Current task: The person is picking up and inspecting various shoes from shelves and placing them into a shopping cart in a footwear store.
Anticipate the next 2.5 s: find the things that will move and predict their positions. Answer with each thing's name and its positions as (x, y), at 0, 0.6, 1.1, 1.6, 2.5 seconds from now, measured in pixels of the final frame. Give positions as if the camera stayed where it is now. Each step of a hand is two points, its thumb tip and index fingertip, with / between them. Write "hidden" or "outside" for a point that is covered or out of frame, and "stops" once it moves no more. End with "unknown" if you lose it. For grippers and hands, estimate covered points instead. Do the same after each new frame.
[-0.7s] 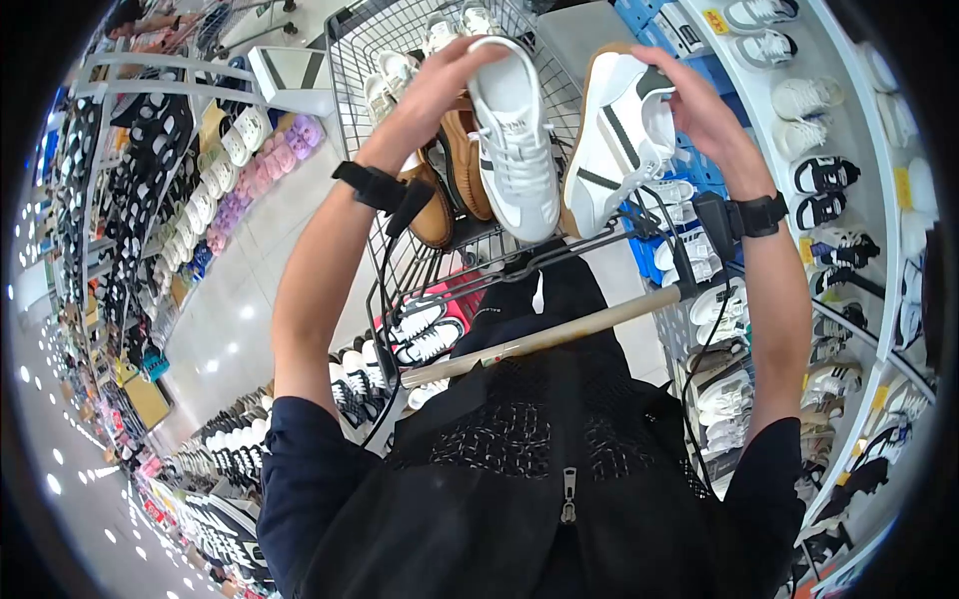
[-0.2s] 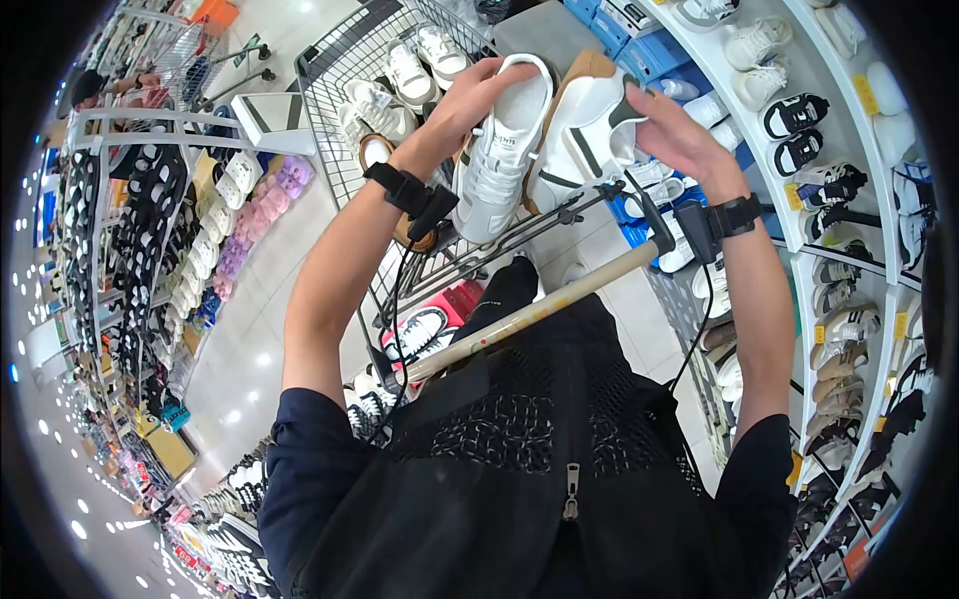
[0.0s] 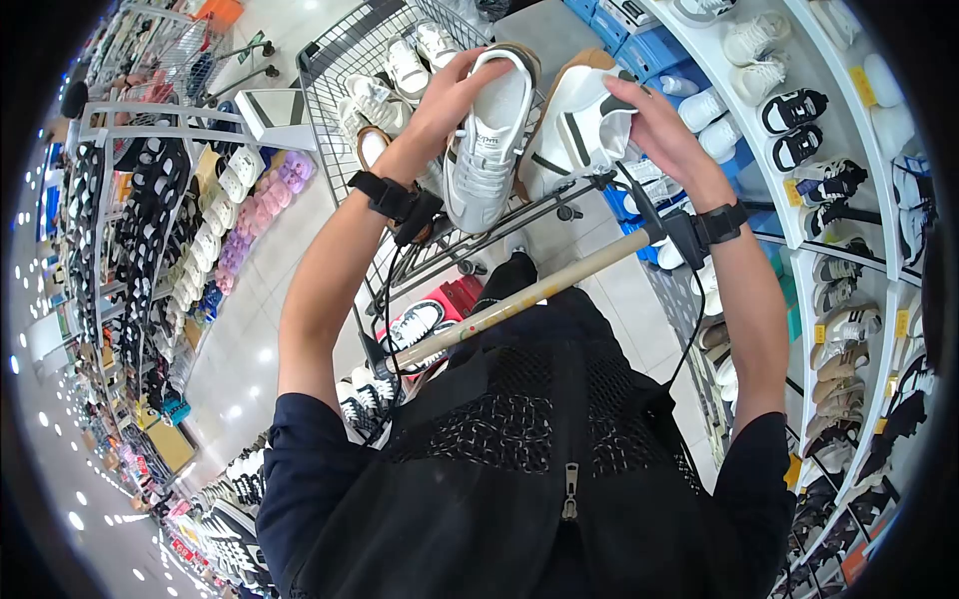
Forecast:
white sneaker with dark green stripes: (489, 142) (464, 126) (456, 149) (432, 115) (443, 143)
white sneaker with dark green stripes: (577, 127) (555, 117) (558, 151) (512, 103) (481, 115)
left hand: (497, 66)/(498, 65) (467, 62)/(450, 36) (480, 173)/(417, 90) (439, 123)/(394, 79) (417, 136)/(402, 125)
right hand: (613, 82)/(588, 82) (582, 42)/(564, 64) (542, 179)/(545, 104) (513, 128)/(515, 58) (479, 115)/(492, 96)

